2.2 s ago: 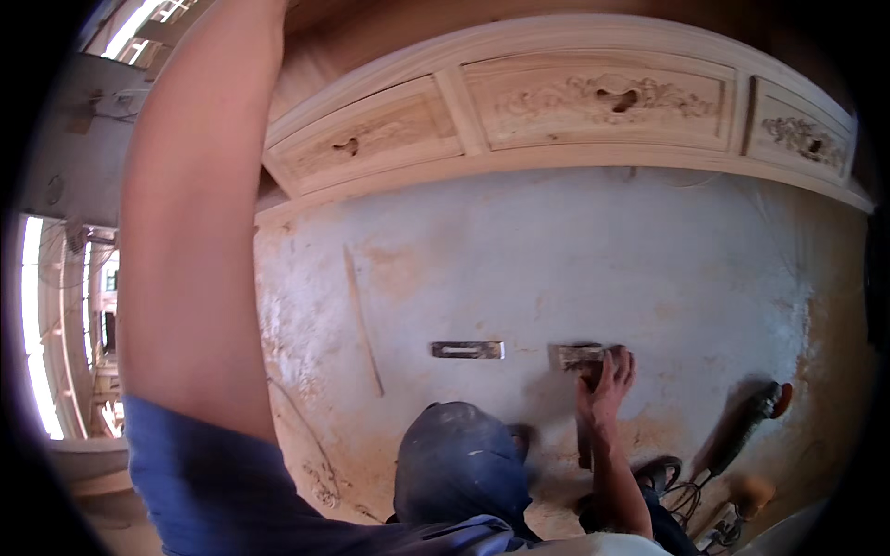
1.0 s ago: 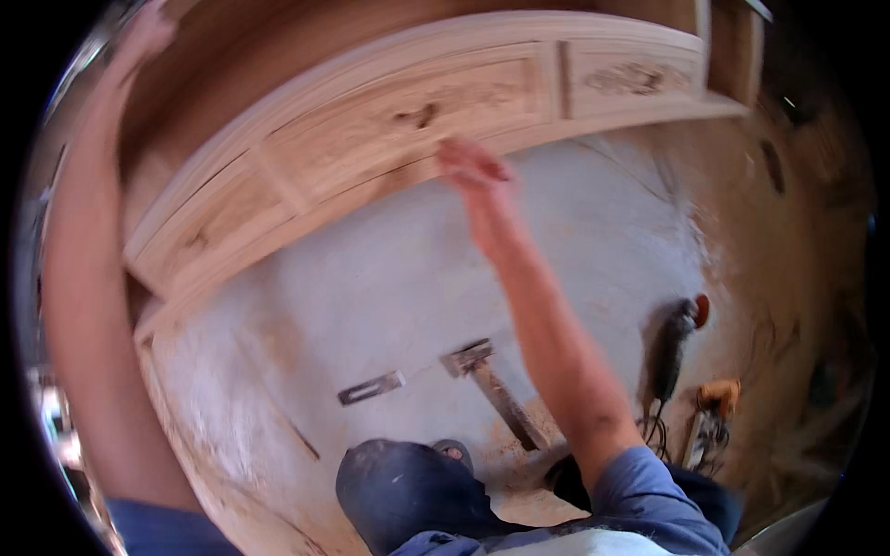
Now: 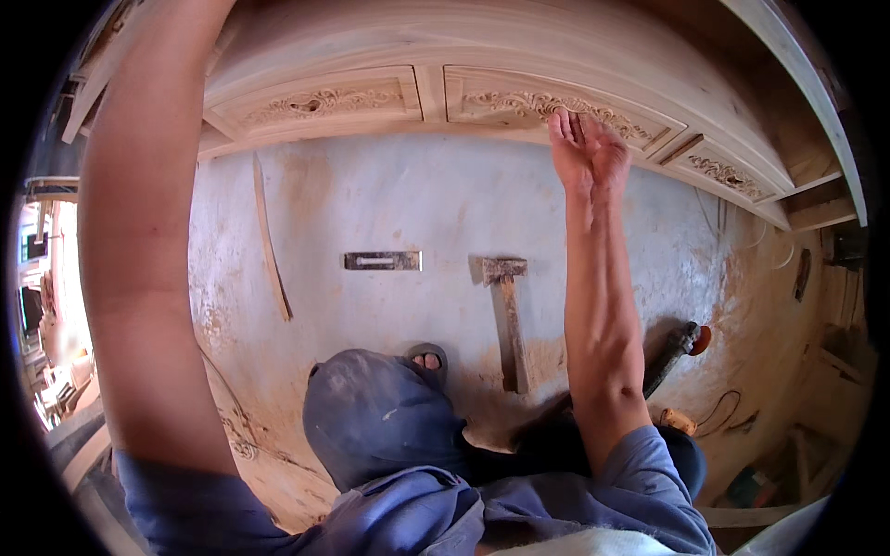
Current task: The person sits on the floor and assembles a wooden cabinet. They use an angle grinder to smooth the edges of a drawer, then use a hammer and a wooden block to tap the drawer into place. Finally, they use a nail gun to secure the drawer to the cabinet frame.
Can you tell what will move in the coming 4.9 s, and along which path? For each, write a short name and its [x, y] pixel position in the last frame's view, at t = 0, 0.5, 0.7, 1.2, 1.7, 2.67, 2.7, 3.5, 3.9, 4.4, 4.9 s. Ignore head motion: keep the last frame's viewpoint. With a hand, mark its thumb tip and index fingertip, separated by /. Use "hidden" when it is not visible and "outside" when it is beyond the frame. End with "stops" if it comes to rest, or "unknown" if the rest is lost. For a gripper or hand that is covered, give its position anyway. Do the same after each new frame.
wide carved wooden drawer: [556, 108] [573, 123] [576, 159] [597, 179] stops
angle grinder with orange disc: [667, 354] [667, 354] [667, 354] [706, 355] [755, 297] [669, 325] [657, 312] [611, 258] [729, 290] [751, 287] [731, 271]
left hand: outside outside outside [416, 115]/[443, 95] [723, 263]/[701, 260] [619, 265]/[606, 263] [608, 260]/[598, 259] [580, 233]/[577, 240] [672, 270]/[658, 276] [691, 270]/[678, 273] [673, 259]/[661, 263]
right hand: [593, 119]/[600, 127] [555, 138]/[568, 143] [558, 181]/[569, 174] [679, 370]/[692, 377] [681, 321]/[684, 315] [581, 371]/[574, 302] [574, 368]/[565, 302] [554, 334]/[550, 279] [635, 342]/[623, 322] [653, 338]/[644, 314] [638, 337]/[630, 294]

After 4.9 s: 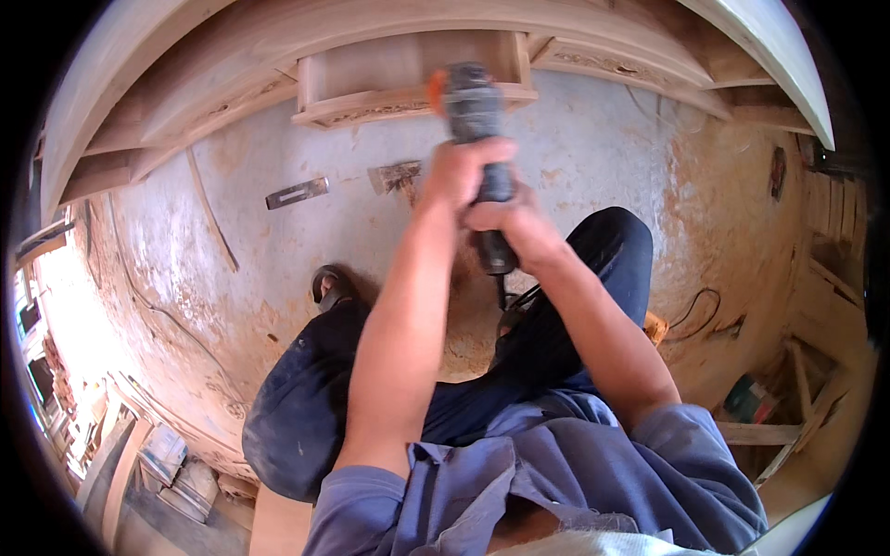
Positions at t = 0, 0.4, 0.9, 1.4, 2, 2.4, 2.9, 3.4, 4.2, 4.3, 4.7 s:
angle grinder with orange disc: [481, 146] [416, 143] [462, 140] [392, 144] [518, 143] [467, 133] [380, 138] [381, 145] [511, 148] [427, 150] [333, 169]
left hand: [505, 146]/[502, 152] [441, 131]/[444, 139] [488, 138]/[484, 144] [413, 127]/[417, 135] [549, 141]/[542, 145] [497, 128]/[494, 135] [406, 118]/[407, 125] [400, 124]/[406, 131] [538, 149]/[531, 150] [456, 142]/[456, 147] [349, 159]/[357, 156]
right hand: [468, 219]/[474, 183] [419, 207]/[421, 186] [456, 209]/[450, 197] [392, 206]/[391, 194] [504, 201]/[501, 190] [462, 197]/[456, 188] [383, 196]/[384, 188] [379, 207]/[384, 178] [490, 210]/[489, 198] [421, 213]/[424, 201] [349, 228]/[352, 192]

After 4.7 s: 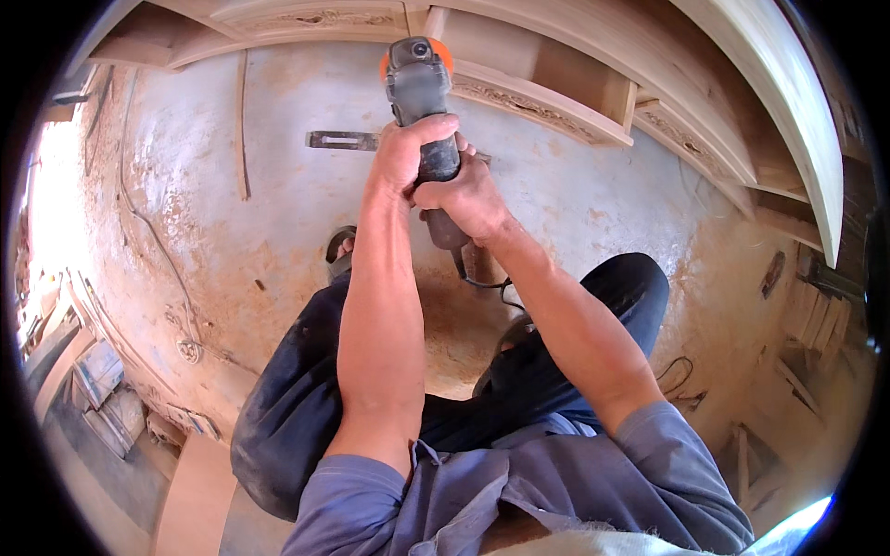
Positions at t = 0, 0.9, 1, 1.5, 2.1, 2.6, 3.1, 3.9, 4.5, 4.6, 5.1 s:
wide carved wooden drawer: [521, 90] [521, 90] [521, 90] [530, 60] [537, 53] [537, 53] [521, 51] [523, 46] [526, 47] [518, 45] [520, 55]
angle grinder with orange disc: [428, 128] [652, 241] [655, 236] [633, 257] [573, 214] [492, 179] [407, 148] [393, 142] stops
left hand: [454, 125]/[457, 126] [668, 237]/[641, 250] [629, 216]/[605, 220] [528, 75]/[529, 69] [572, 170]/[573, 194] [493, 164]/[509, 168] [420, 140]/[426, 146] [406, 135]/[414, 141] stops
right hand: [422, 194]/[433, 160] [623, 244]/[619, 226] [628, 235]/[620, 222] [609, 251]/[600, 242] [538, 240]/[531, 215] [488, 227]/[468, 197] [552, 72]/[542, 63] [547, 57]/[539, 51] [544, 71]/[542, 67] [545, 60]/[540, 55] [527, 73]/[536, 69]

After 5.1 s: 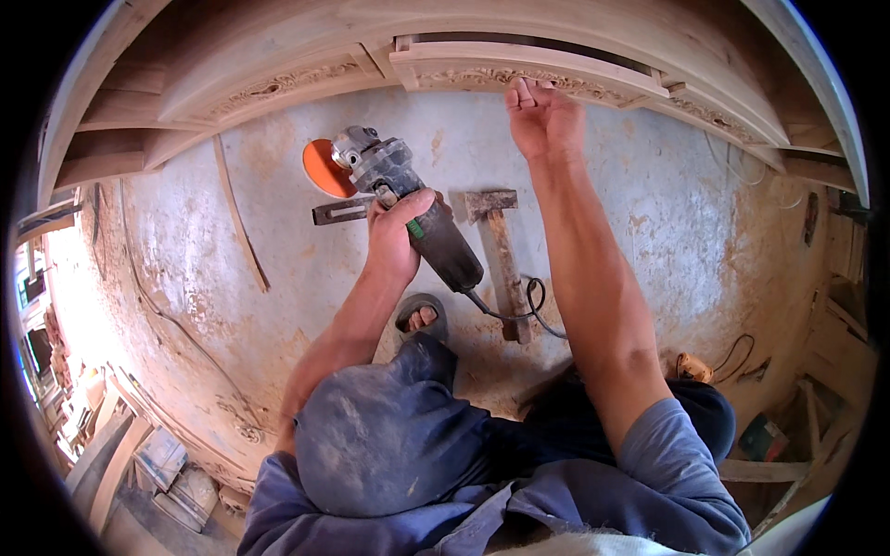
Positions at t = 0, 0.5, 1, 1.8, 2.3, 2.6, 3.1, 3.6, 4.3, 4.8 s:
wide carved wooden drawer: [528, 72] [522, 59] [513, 56] [519, 52] [519, 52] [518, 97] [562, 100] stops
angle grinder with orange disc: [412, 208] [417, 203] [439, 189] [418, 204] [420, 207] [410, 221] [446, 236] [575, 237] [521, 218] [526, 207]
left hand: [425, 196]/[436, 198] [432, 196]/[440, 195] [463, 184]/[460, 183] [440, 193]/[437, 191] [439, 198]/[440, 195] [425, 217]/[436, 213] [459, 281]/[468, 221] [572, 210]/[610, 229] [505, 167]/[567, 188] [486, 134]/[565, 161]
right hand: [535, 84]/[543, 77] [550, 67]/[545, 61] [568, 66]/[554, 55] [570, 57]/[556, 50] [560, 62]/[554, 52] [561, 110]/[560, 96] [451, 313]/[446, 257] [539, 331]/[528, 270] [524, 294]/[494, 245] [515, 293]/[502, 244]

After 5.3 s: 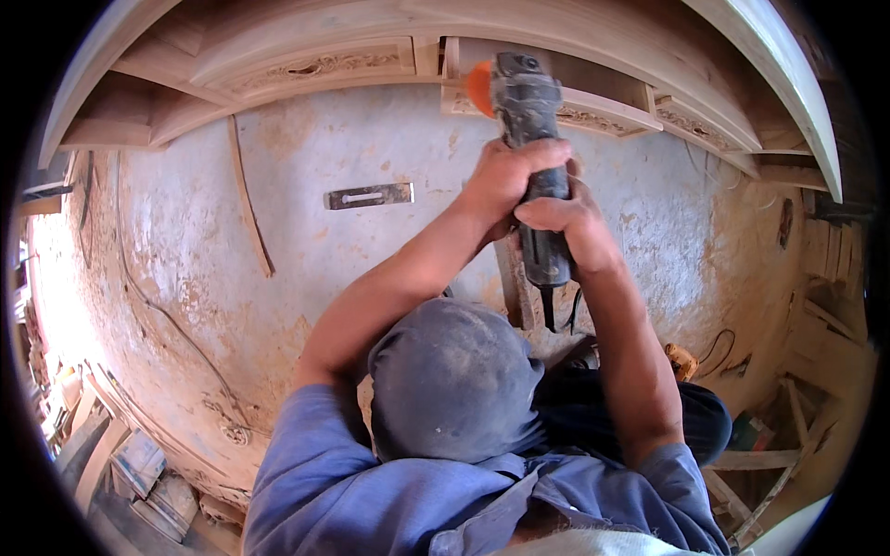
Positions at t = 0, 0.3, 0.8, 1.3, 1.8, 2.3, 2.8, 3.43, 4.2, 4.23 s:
angle grinder with orange disc: [535, 160] [556, 157] [657, 174] [681, 166] [690, 174] [704, 186] [592, 140] [521, 144] [667, 177] [671, 181]
left hand: [565, 149]/[569, 158] [554, 149]/[560, 158] [642, 181]/[637, 186] [619, 164]/[619, 173] [655, 169]/[651, 180] [701, 190]/[693, 198] [592, 142]/[591, 152] [549, 139]/[555, 153] [650, 190]/[645, 197] [660, 196]/[654, 202]
right hand: [532, 210]/[531, 177] [521, 211]/[518, 184] [607, 220]/[608, 192] [592, 212]/[579, 195] [623, 204]/[622, 182] [669, 212]/[660, 202] [556, 194]/[553, 166] [516, 203]/[514, 170] [612, 219]/[602, 209] [621, 220]/[611, 212]

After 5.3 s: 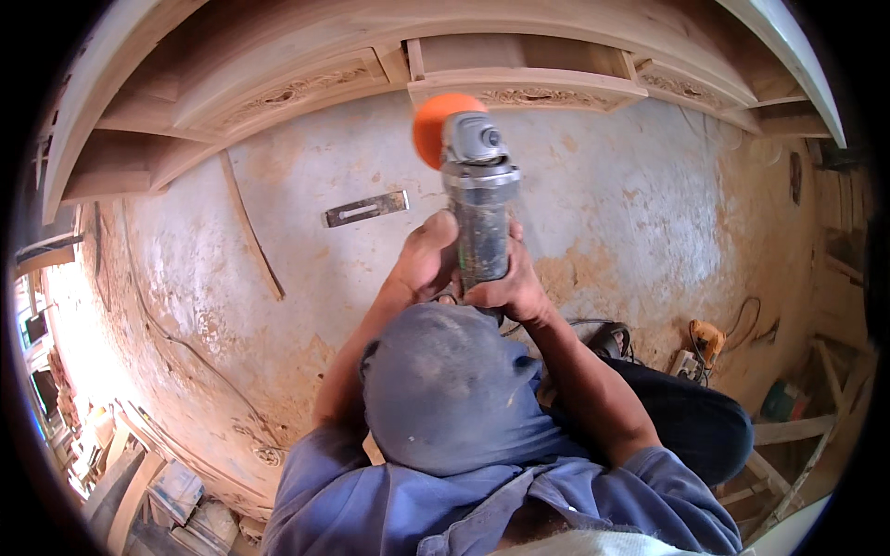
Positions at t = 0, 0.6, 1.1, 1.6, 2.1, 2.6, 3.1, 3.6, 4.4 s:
wide carved wooden drawer: [526, 86] [526, 86] [526, 86] [526, 86] [526, 78] [511, 55] [512, 59] [524, 65] [514, 65]
angle grinder with orange disc: [480, 215] [654, 204] [667, 230] [661, 227] [667, 235] stops
right hand: [471, 297]/[464, 262] [618, 222]/[642, 222] [639, 262]/[670, 241] [636, 251]/[656, 237] [538, 79]/[546, 82] [523, 64]/[538, 67] [509, 70]/[527, 75] [514, 79]/[531, 81] [508, 80]/[522, 79]

